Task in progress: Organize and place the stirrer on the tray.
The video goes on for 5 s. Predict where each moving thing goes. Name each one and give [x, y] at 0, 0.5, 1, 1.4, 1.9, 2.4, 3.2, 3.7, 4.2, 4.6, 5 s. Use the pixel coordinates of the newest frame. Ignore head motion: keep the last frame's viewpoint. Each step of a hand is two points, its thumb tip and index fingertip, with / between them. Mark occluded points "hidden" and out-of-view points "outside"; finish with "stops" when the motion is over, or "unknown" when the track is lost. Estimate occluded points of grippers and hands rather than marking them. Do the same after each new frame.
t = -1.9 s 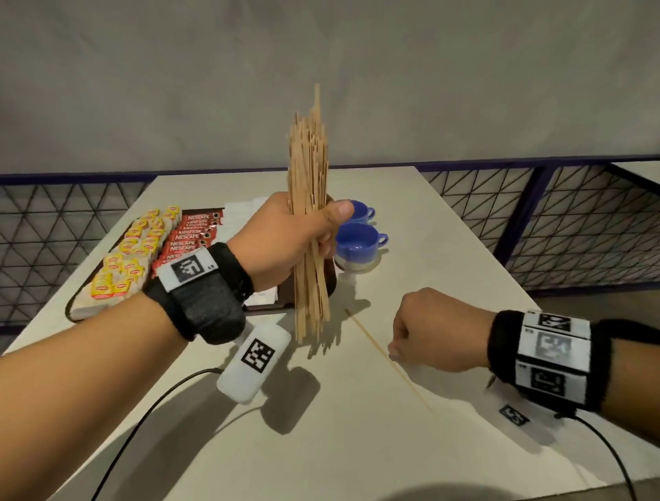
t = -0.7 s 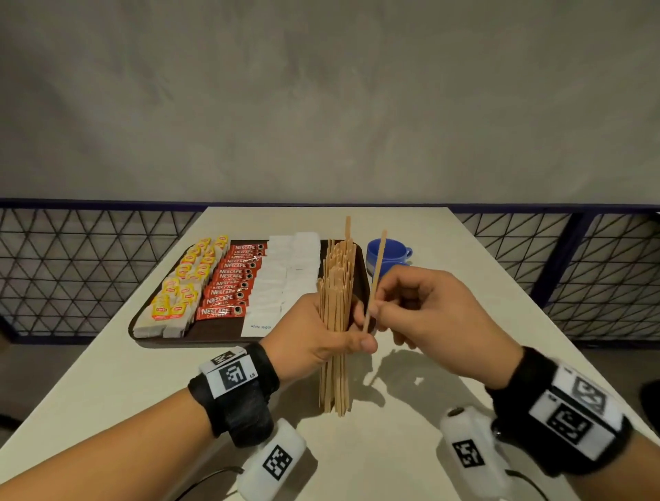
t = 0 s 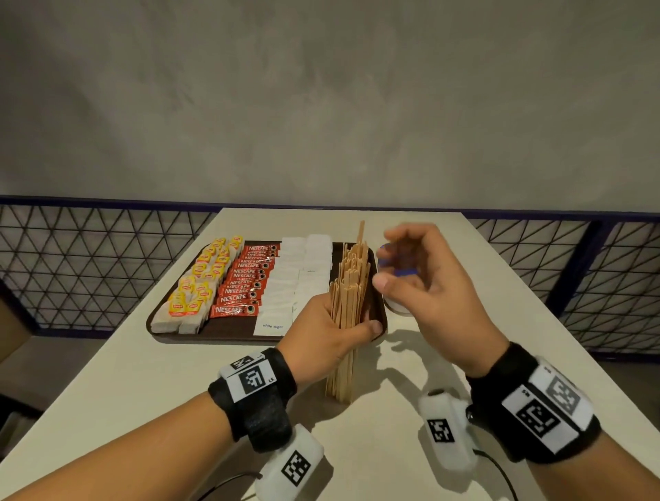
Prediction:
bundle of wooden stirrers: [348, 320] [340, 340] [340, 363] [306, 308] [309, 284] [319, 314] [375, 255] [361, 269] [346, 270] [341, 273] [342, 276]
right hand: [378, 277]/[387, 237] [307, 258]/[294, 272] [290, 294]/[285, 291] [341, 329]/[346, 286] [304, 331]/[291, 303] [293, 339]/[320, 339] [322, 247]/[335, 279] [346, 273]/[351, 274] [337, 265]/[341, 270] [331, 269]/[341, 271] [339, 260]/[348, 261]

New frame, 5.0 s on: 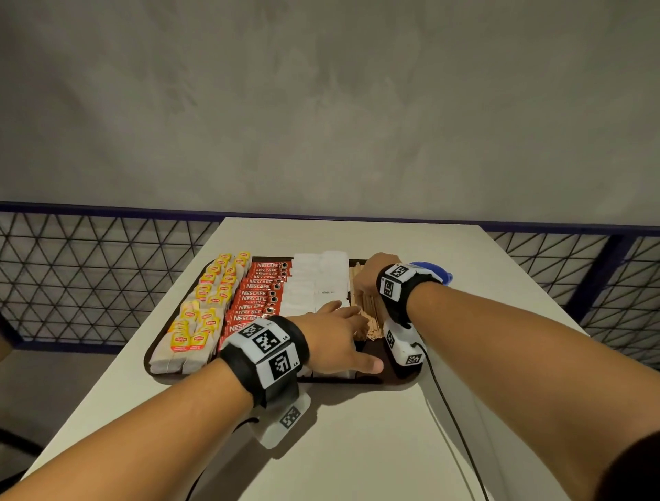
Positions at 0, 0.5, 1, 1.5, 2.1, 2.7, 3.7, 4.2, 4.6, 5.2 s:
left hand: [381, 365]/[366, 318] [385, 349]/[364, 325] [390, 344]/[362, 327] [389, 344]/[371, 320] [383, 344]/[368, 320] [378, 347]/[363, 321] [381, 342]/[365, 345] [381, 340]/[362, 344] [384, 344]/[353, 351] [174, 378]/[185, 369]
right hand: [361, 283]/[372, 285] [368, 291]/[376, 302] [379, 295]/[375, 296] [381, 292]/[392, 295] [377, 300]/[390, 304] [377, 302]/[372, 301] [382, 330]/[391, 338] [384, 329]/[397, 337] [384, 333]/[391, 338] [374, 386]/[378, 378]

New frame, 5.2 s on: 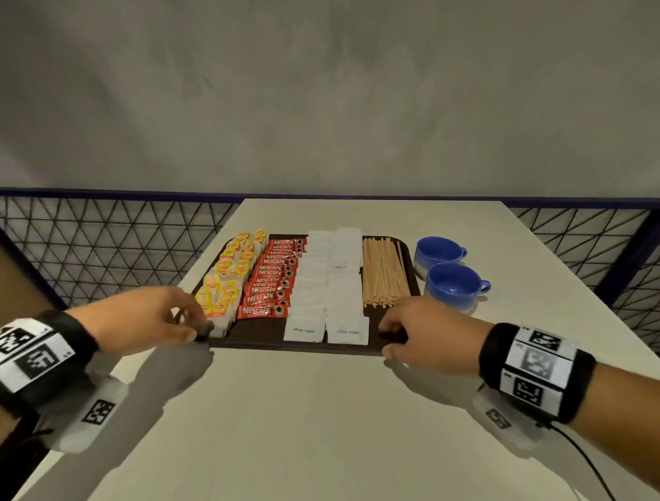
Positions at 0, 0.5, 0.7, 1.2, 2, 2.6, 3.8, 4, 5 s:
bundle of wooden stirrers: [384, 273] [384, 273] [384, 273] [384, 273] [384, 273] [374, 263] [353, 218] [354, 217] [355, 206]
brown tray with sachets: [304, 289] [304, 289] [304, 289] [304, 289] [307, 289] [301, 280] [295, 228] stops
left hand: [197, 337]/[206, 330] [300, 378]/[295, 324] [299, 376]/[295, 323] [284, 359]/[295, 326] [195, 343]/[206, 338] [198, 320]/[207, 321] [218, 252]/[222, 251] [219, 252]/[222, 250] [423, 256]/[432, 249]
right hand: [380, 350]/[385, 344] [349, 371]/[374, 349] [349, 371]/[373, 348] [362, 360]/[365, 345] [383, 348]/[376, 343] [378, 330]/[373, 329] [353, 251]/[352, 251] [349, 251]/[353, 246] [455, 297]/[464, 273]

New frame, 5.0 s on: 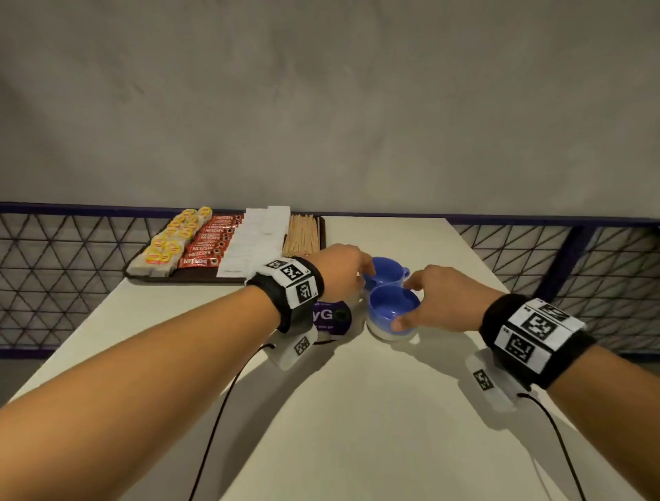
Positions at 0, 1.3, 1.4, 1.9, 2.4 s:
blue cup: [384, 275] [347, 229] [346, 228] [342, 220] [342, 216]
blue cup: [393, 312] [379, 287] stops
left hand: [363, 281]/[373, 272] [345, 233]/[351, 233] [344, 238]/[346, 237] [344, 237]/[339, 221] [349, 237]/[341, 218]
right hand: [393, 325]/[404, 298] [379, 290]/[394, 271] stops

